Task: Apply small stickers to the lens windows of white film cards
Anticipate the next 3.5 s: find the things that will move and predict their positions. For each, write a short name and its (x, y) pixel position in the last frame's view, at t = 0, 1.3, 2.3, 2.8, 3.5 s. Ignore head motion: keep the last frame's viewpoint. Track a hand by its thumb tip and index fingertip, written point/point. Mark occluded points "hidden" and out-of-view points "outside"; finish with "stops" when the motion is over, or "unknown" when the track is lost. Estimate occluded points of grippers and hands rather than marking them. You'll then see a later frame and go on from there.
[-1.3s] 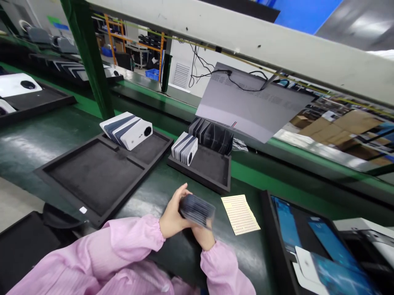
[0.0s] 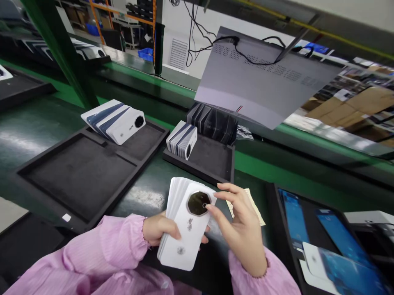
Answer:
stack of white film cards: (182, 223) (183, 222) (184, 227) (185, 224) (168, 211)
white film card with black lens window: (188, 227) (187, 224) (188, 229) (189, 227) (201, 224)
left hand: (178, 240)/(204, 221) (175, 231)/(207, 224) (179, 240)/(210, 232) (185, 247)/(208, 225) (160, 221)/(189, 210)

